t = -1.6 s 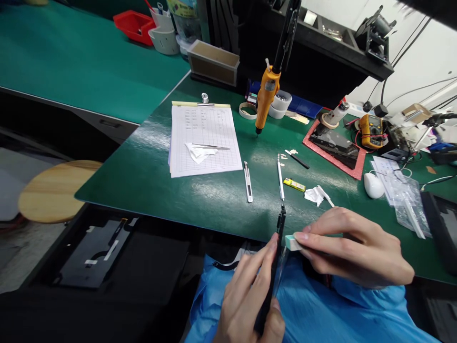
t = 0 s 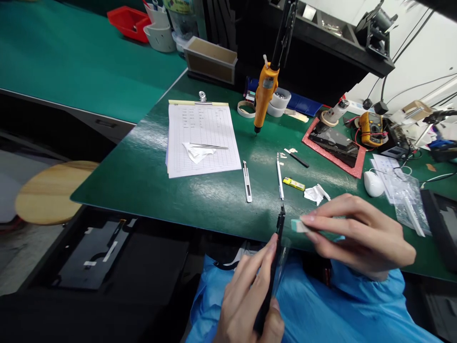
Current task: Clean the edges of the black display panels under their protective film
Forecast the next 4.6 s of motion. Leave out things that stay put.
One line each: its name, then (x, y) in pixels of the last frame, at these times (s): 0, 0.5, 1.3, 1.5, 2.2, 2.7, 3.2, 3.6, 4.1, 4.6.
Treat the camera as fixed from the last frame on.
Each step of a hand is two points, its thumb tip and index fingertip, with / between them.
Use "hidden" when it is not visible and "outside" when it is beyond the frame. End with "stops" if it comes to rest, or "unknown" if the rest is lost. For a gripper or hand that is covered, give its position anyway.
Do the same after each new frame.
black display panel with clear protective film: (273, 276) (264, 269) (269, 269) (268, 275) (277, 282) (272, 292) (278, 288) (284, 287) stops
small teal and white eraser: (298, 226) (290, 189) (287, 185) stops
white cleaning wipe: (313, 194) (313, 194) (298, 249) (284, 235) (286, 226) (281, 264) (287, 224) (297, 212) (295, 212) (322, 210)
left hand: (262, 292)/(276, 246) (258, 281)/(263, 242) (261, 283)/(264, 248) (257, 289)/(261, 262) (277, 304)/(278, 259) (257, 305)/(259, 280) (271, 311)/(268, 265) (275, 312)/(272, 263) (265, 311)/(257, 265) (251, 302)/(240, 260)
right hand: (306, 219)/(299, 221) (294, 186)/(292, 182) (296, 240)/(295, 237) (271, 240)/(279, 210) (287, 224)/(275, 239) (271, 279)/(265, 235) (284, 221)/(274, 238) (292, 207)/(269, 220) (290, 210)/(271, 219) (324, 206)/(295, 193)

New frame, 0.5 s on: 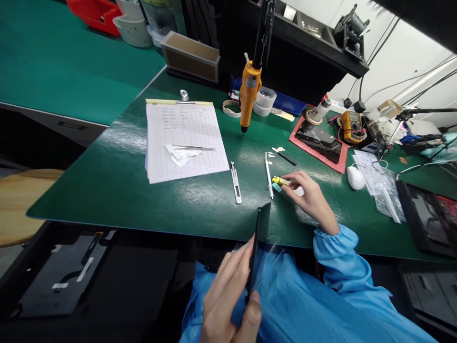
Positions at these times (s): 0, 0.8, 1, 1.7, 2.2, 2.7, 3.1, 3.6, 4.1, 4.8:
black display panel with clear protective film: (254, 272) (259, 270) (260, 277) (268, 284) (264, 294) (269, 290) (274, 288) (273, 288) (272, 286) (268, 286)
white cleaning wipe: (300, 191) (285, 249) (271, 236) (273, 227) (269, 266) (275, 225) (284, 212) (282, 211) (307, 209) (285, 247)
left hand: (249, 284)/(251, 245) (252, 285)/(254, 250) (249, 292)/(251, 264) (268, 306)/(267, 260) (250, 308)/(250, 283) (262, 313)/(258, 267) (265, 315)/(261, 265) (256, 315)/(247, 269) (243, 306)/(230, 264) (241, 297)/(247, 240)
right hand: (283, 185)/(281, 181) (284, 239)/(283, 236) (260, 241)/(267, 210) (274, 225)/(264, 240) (261, 282)/(253, 237) (271, 222)/(263, 239) (279, 207)/(257, 221) (277, 210)/(259, 220) (309, 204)/(281, 193) (271, 248)/(269, 232)

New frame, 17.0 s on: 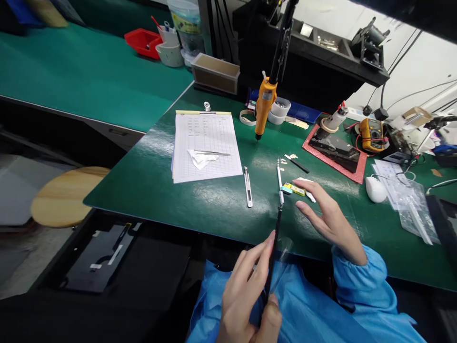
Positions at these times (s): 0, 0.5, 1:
black display panel with clear protective film: (271, 272) (300, 270) (304, 265)
left hand: (266, 283)/(272, 234) (276, 286)/(263, 242) (290, 290)/(271, 233)
right hand: (297, 201)/(290, 182) (324, 194)/(296, 195) (333, 192)/(299, 197)

